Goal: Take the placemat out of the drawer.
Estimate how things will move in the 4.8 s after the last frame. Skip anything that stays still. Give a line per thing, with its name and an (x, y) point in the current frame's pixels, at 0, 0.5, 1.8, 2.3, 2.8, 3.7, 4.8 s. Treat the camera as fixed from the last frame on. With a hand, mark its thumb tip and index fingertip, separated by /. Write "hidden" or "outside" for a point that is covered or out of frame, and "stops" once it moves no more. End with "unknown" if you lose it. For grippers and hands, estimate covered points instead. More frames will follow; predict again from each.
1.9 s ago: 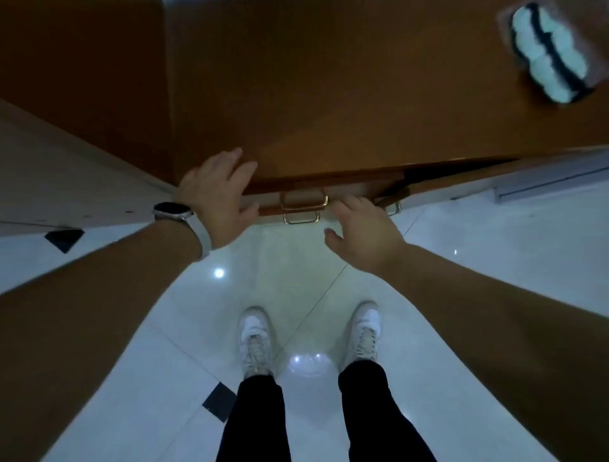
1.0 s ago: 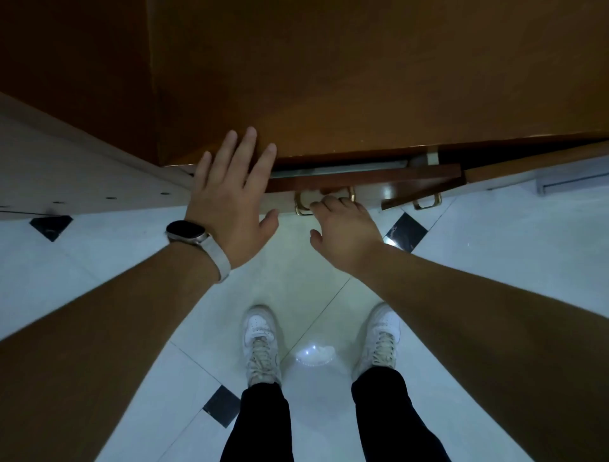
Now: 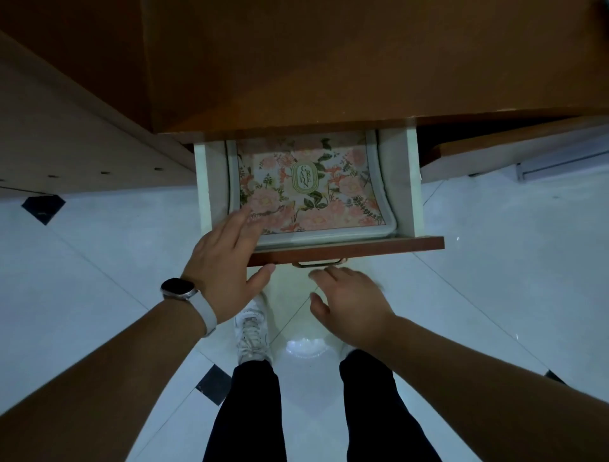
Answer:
pink floral placemat: (305, 177) (305, 177) (302, 175) (309, 172) (321, 175) (326, 213) hidden
left hand: (273, 264)/(262, 220) (282, 207)/(270, 183) (281, 213)/(261, 195) (279, 202)/(248, 193) (288, 199)/(252, 214) (262, 236)/(233, 219) unknown
right hand: (314, 296)/(314, 281) (355, 206)/(356, 190) (338, 197)/(358, 195) (356, 184)/(359, 174) (376, 184)/(381, 172) (407, 243)/(414, 214) unknown

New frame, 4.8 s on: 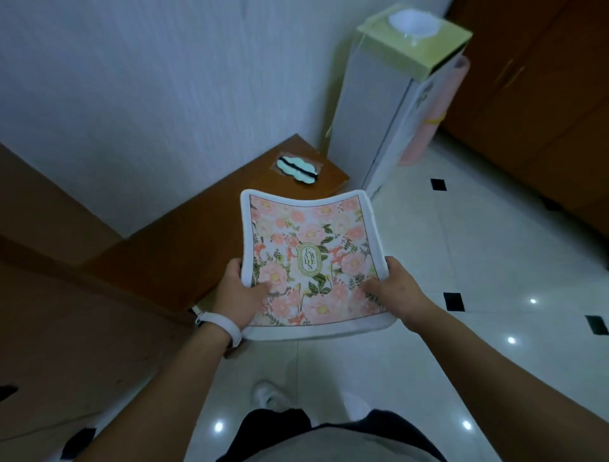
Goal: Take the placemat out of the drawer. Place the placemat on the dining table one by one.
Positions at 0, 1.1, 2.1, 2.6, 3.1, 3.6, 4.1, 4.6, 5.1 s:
pink floral placemat: (310, 260) outside outside hidden hidden hidden hidden hidden hidden
left hand: (270, 282)/(258, 267) outside outside outside unknown
right hand: (364, 281)/(370, 269) outside outside unknown

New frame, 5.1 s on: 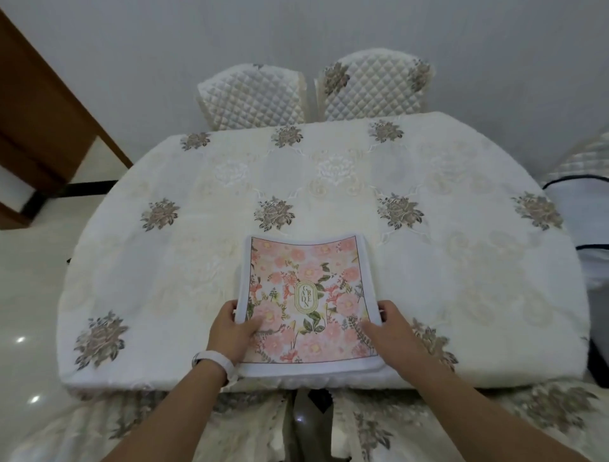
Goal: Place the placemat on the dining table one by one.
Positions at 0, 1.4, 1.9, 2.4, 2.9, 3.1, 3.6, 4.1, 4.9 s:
pink floral placemat: (306, 298) (303, 301) (313, 303) (359, 301) (572, 396) outside outside outside outside
left hand: (263, 314)/(250, 305) (254, 317)/(249, 308) (261, 309)/(258, 299) (295, 295)/(292, 279) (437, 358)/(428, 336) (571, 431)/(559, 402) outside outside outside
right hand: (361, 318)/(366, 310) (365, 317)/(369, 310) (379, 334)/(379, 326) (450, 359)/(453, 350) outside outside outside outside outside

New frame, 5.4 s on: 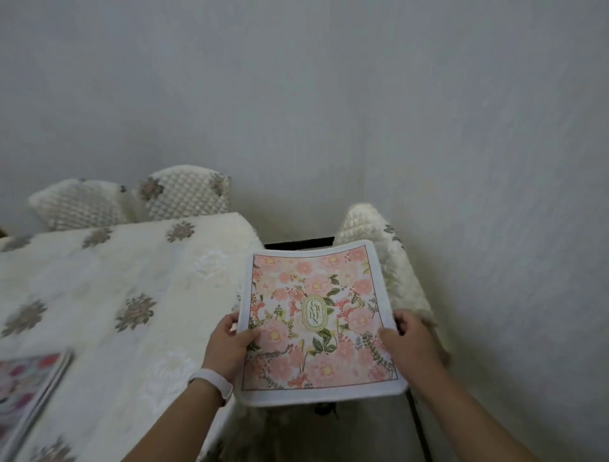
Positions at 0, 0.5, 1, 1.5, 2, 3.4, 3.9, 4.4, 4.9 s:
pink floral placemat: (315, 314) (252, 290) (222, 265) (206, 280) (205, 292) (206, 300) (204, 295) stops
left hand: (259, 328)/(254, 319) (210, 321)/(205, 315) (190, 301)/(184, 297) (196, 318)/(187, 314) (206, 332)/(196, 332) (179, 304)/(159, 303) (197, 318)/(172, 320) (215, 307)/(186, 308) (248, 321)/(223, 326)
right hand: (382, 329)/(381, 323) (305, 286)/(300, 279) (270, 248)/(268, 246) (239, 251)/(237, 251) (232, 258)/(227, 257) (174, 293)/(166, 284) (210, 287)/(203, 276) (208, 293)/(199, 285) (232, 298)/(222, 291)

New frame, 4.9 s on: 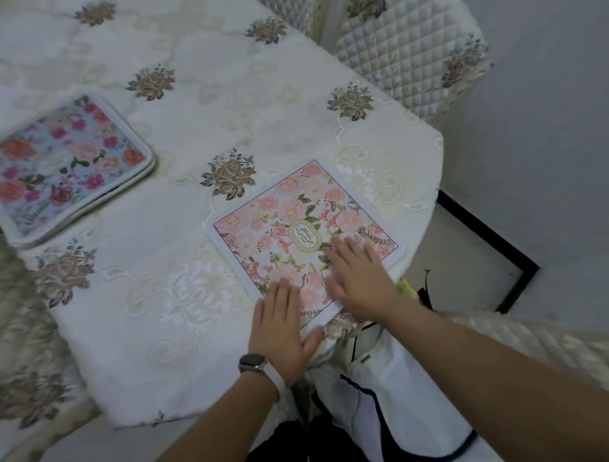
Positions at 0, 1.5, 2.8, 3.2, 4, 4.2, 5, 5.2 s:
left hand: (319, 326)/(292, 290) outside outside outside outside outside outside outside
right hand: (327, 276)/(327, 247) (98, 359)/(93, 320) outside outside outside outside outside outside

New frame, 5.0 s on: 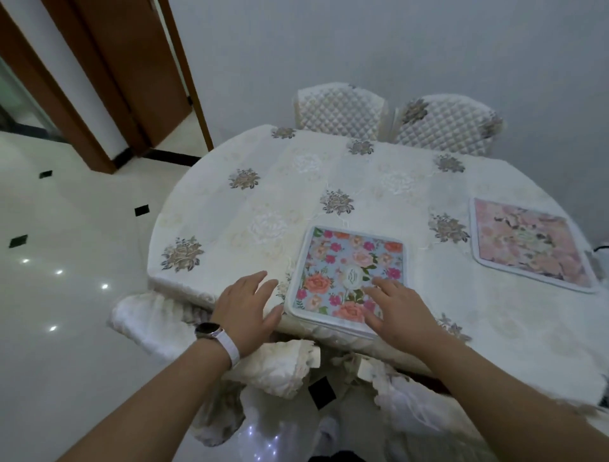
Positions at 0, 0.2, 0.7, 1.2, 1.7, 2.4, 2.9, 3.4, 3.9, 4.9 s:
blue floral placemat: (351, 277) (351, 277) (351, 277) (351, 276) (349, 275) (340, 271) (282, 260) (137, 265) outside (5, 199)
left hand: (279, 307)/(272, 287) (286, 290)/(280, 272) (297, 277)/(289, 272) (299, 271)/(294, 267) (299, 268)/(293, 261) (290, 272)/(289, 267) (232, 270)/(230, 263) (53, 299)/(52, 289) outside outside
right hand: (365, 309)/(365, 294) (381, 288)/(382, 273) (396, 297)/(403, 286) (387, 290)/(408, 285) (390, 291)/(396, 284) (386, 283)/(384, 275) (329, 266)/(327, 258) (186, 268)/(185, 264) (33, 289)/(30, 283) (34, 184)/(37, 183)

